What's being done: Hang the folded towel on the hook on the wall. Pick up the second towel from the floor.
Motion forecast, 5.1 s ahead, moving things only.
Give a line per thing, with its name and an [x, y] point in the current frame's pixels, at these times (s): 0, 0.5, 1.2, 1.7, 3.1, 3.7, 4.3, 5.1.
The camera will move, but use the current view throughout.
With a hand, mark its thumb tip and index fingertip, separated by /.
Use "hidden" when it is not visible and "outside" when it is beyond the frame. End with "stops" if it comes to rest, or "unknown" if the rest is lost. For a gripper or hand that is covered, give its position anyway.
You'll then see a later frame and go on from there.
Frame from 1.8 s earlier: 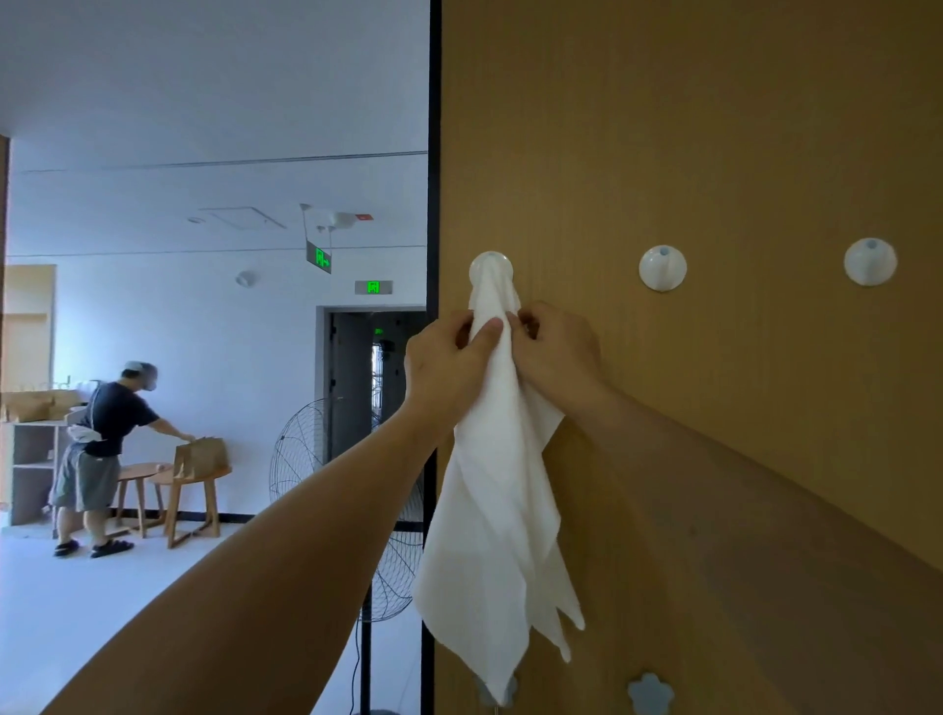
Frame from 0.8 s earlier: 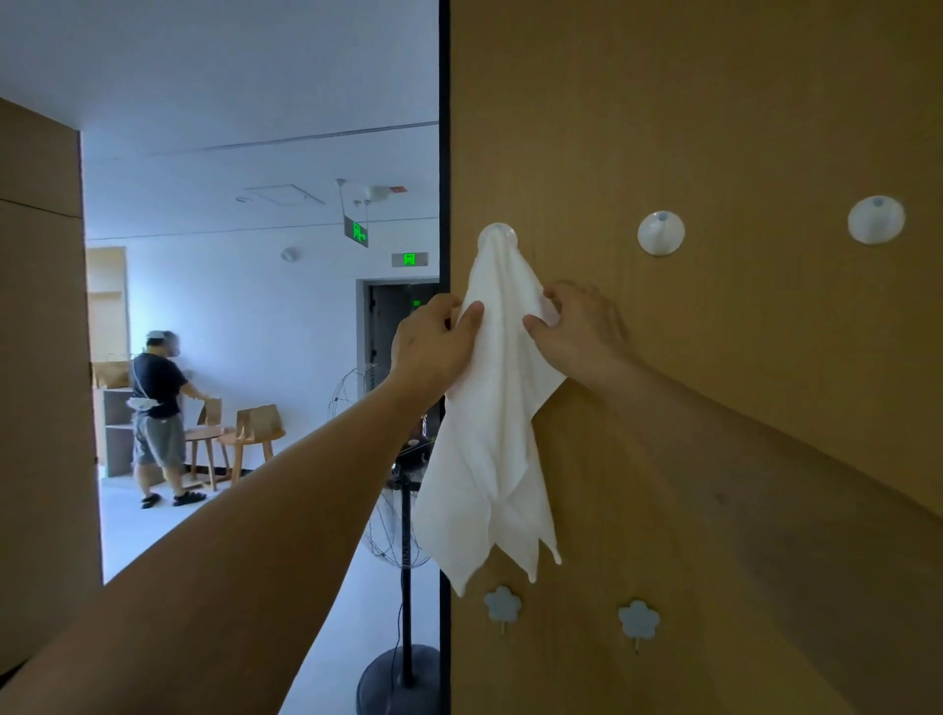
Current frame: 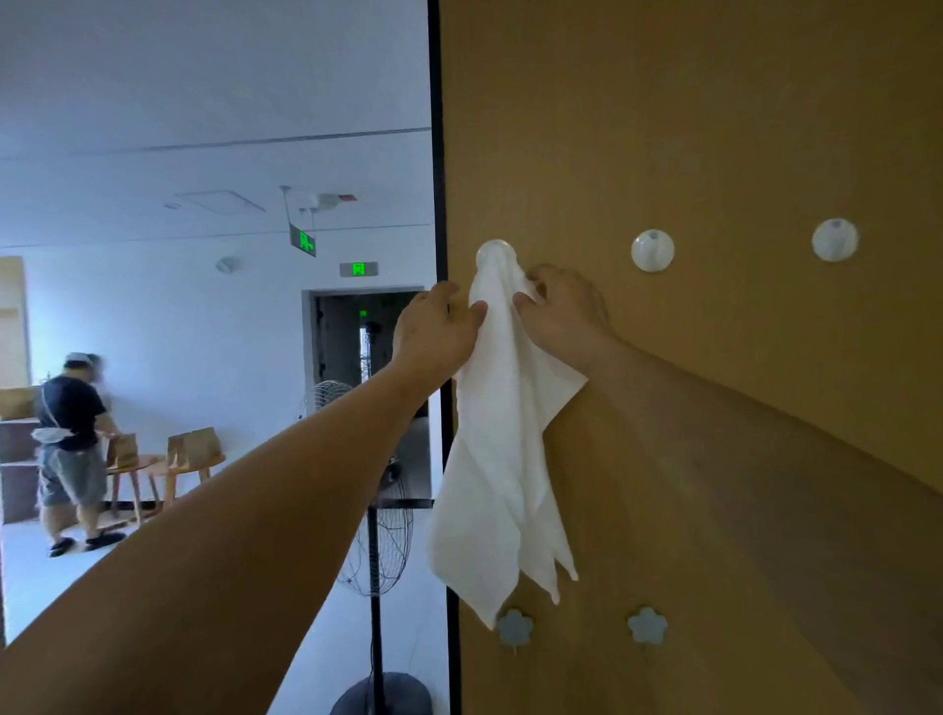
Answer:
white towel: [502, 435] [503, 446] [494, 376] [494, 376] hidden hidden hidden hidden
left hand: [480, 299]/[459, 287] [482, 268]/[486, 258] [626, 323]/[626, 284] outside unknown
right hand: [517, 291]/[526, 275] [507, 262]/[503, 272] [618, 366]/[644, 326] outside unknown

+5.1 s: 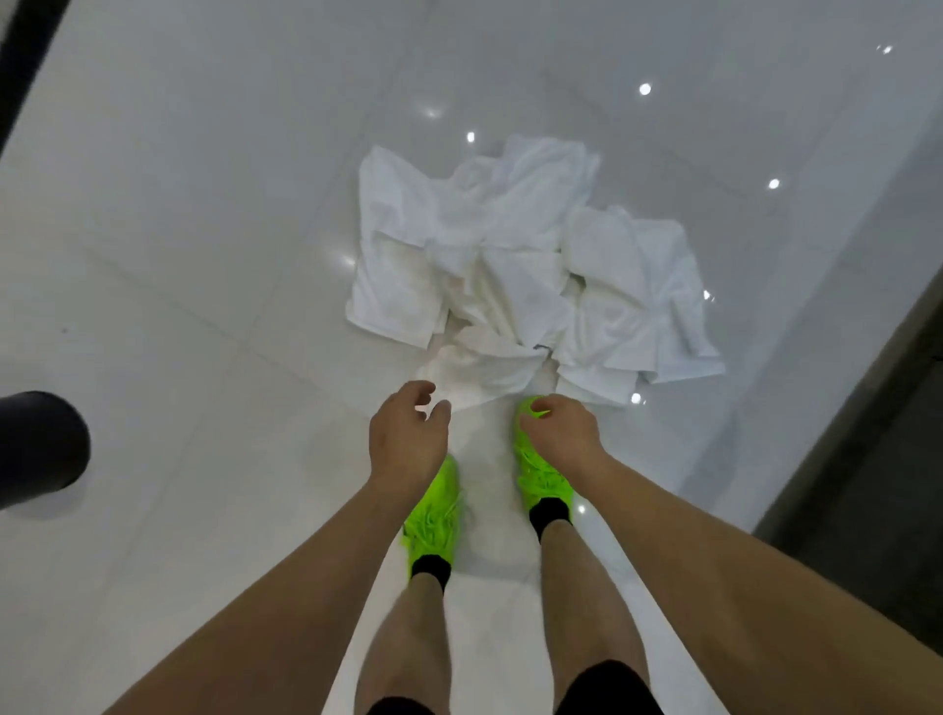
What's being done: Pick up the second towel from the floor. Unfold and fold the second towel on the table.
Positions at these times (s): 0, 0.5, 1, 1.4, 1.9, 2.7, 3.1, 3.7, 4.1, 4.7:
white towel: [498, 321] [498, 321] [498, 333] [509, 318] [533, 297] hidden hidden hidden hidden hidden
left hand: [443, 403]/[435, 388] [479, 364]/[471, 357] [502, 365]/[486, 349] [500, 364]/[488, 357] [510, 227]/[521, 202] unknown
right hand: [522, 416]/[529, 408] [513, 365]/[525, 338] [512, 332]/[510, 343] [537, 311]/[545, 326] [551, 210]/[542, 212] unknown

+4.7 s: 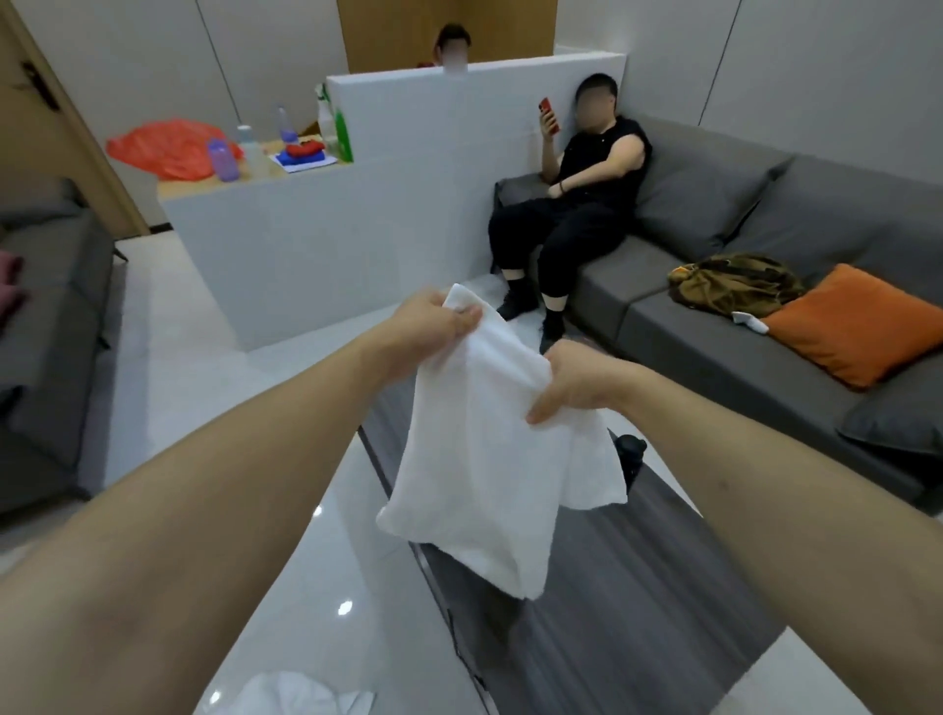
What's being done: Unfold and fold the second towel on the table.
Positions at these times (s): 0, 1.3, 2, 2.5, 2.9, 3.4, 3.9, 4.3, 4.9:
white towel: [486, 450] [467, 225] [539, 463] [571, 574] [568, 554] [533, 529] [525, 530] [523, 534] [520, 526]
left hand: [478, 307]/[475, 320] [351, 73]/[365, 82] [481, 543]/[485, 546] [519, 631]/[514, 633] [485, 562]/[484, 564] [455, 496]/[457, 505] [450, 468]/[446, 476] [444, 470]/[440, 475] [439, 468]/[436, 472]
right hand: [534, 426]/[540, 406] [523, 70]/[512, 80] [606, 502]/[603, 498] [652, 612]/[645, 599] [619, 542]/[644, 537] [584, 484]/[578, 485] [561, 449]/[564, 454] [551, 449]/[555, 451] [540, 444]/[543, 445]

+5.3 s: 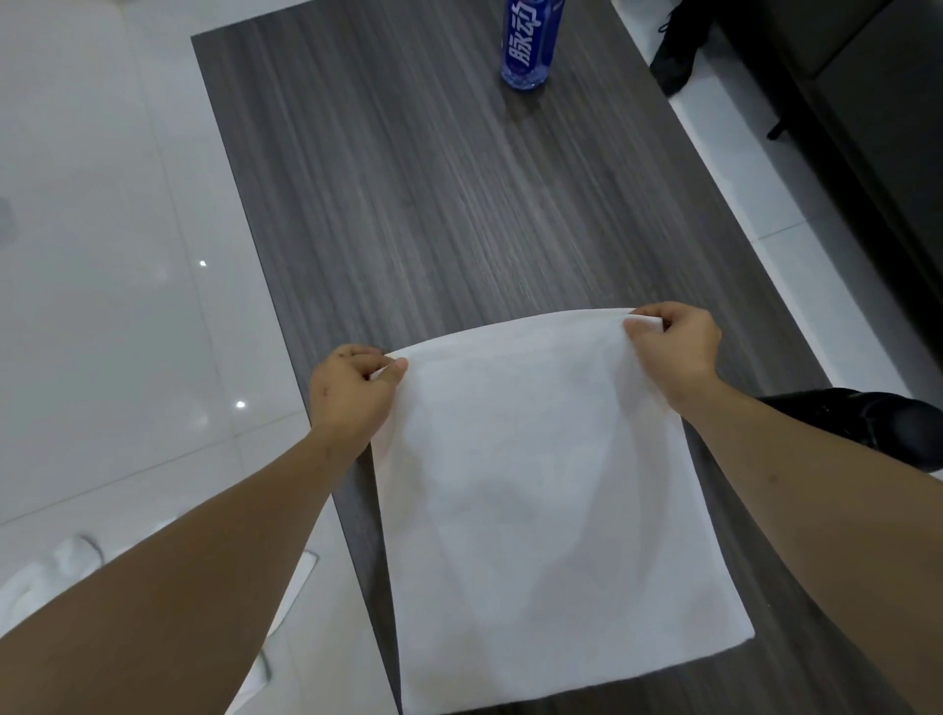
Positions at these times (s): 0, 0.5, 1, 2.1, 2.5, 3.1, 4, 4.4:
white towel: [545, 509] [547, 494] [546, 495] [552, 599] [555, 595] [561, 592] [558, 571] [560, 573]
left hand: [396, 357]/[398, 367] [384, 351]/[375, 386] [533, 447]/[499, 391] [536, 419]/[528, 411] [539, 409]/[529, 411] [539, 403]/[535, 404] [589, 365]/[602, 369] [609, 383]/[614, 370]
right hand: [634, 321]/[628, 318] [638, 296]/[644, 304] [599, 366]/[648, 322] [631, 414]/[631, 394] [638, 417]/[624, 409] [632, 402]/[639, 396] [619, 379]/[622, 384] [622, 369]/[626, 373]

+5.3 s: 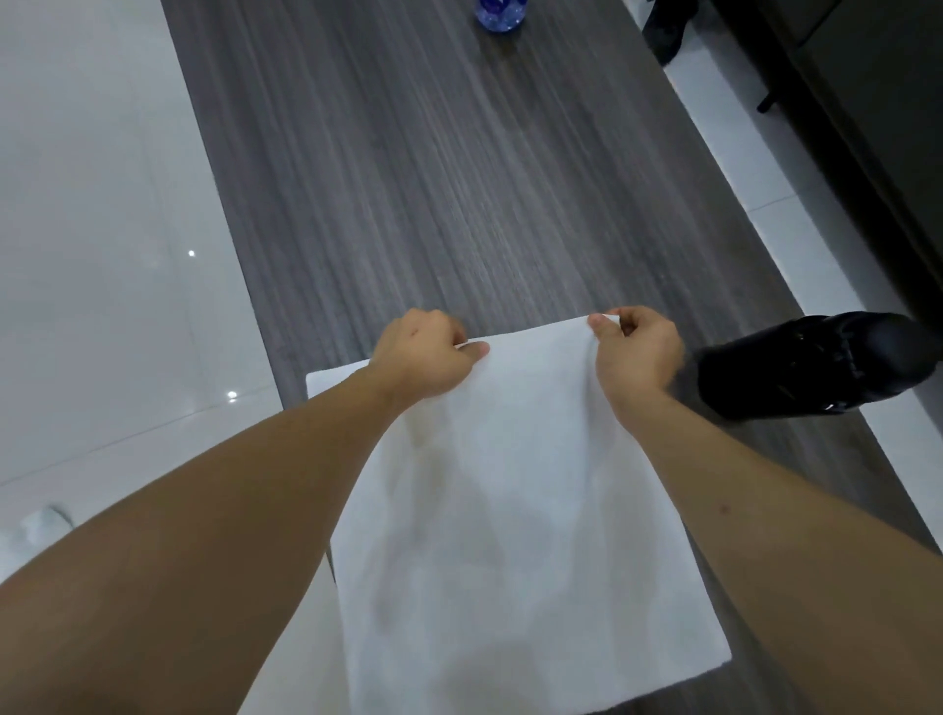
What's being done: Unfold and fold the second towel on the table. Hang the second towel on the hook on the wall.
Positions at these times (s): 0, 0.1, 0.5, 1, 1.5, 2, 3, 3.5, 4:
white towel: [508, 523] [510, 527] [507, 526] [503, 530] [500, 525] [493, 531] [513, 578] [532, 713] hidden
left hand: [478, 336]/[444, 360] [461, 337]/[420, 364] [420, 339]/[384, 369] [402, 372]/[364, 363] [346, 349]/[320, 366] [404, 558]/[367, 500] outside outside unknown
right hand: [600, 313]/[602, 321] [599, 312]/[603, 319] [591, 314]/[600, 315] [587, 317]/[602, 317] [587, 316]/[606, 317] [593, 510]/[603, 468] outside outside unknown

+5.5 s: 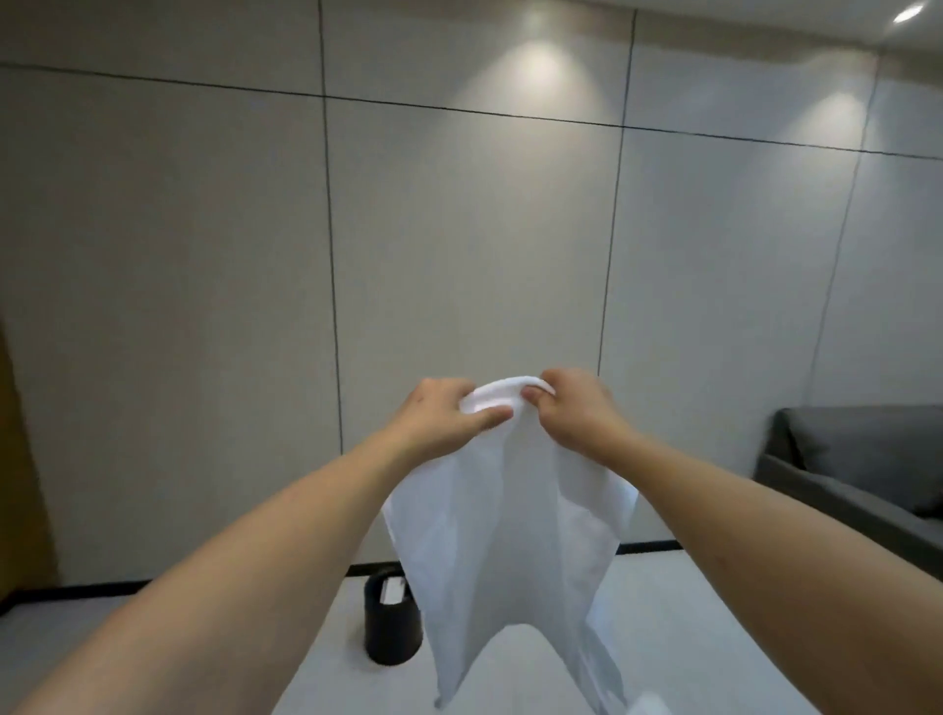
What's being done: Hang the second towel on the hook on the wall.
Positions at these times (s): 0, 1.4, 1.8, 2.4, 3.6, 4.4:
white towel: [513, 523] outside outside outside hidden hidden
left hand: [504, 406]/[466, 418] outside outside unknown
right hand: [530, 386]/[540, 404] outside outside outside unknown

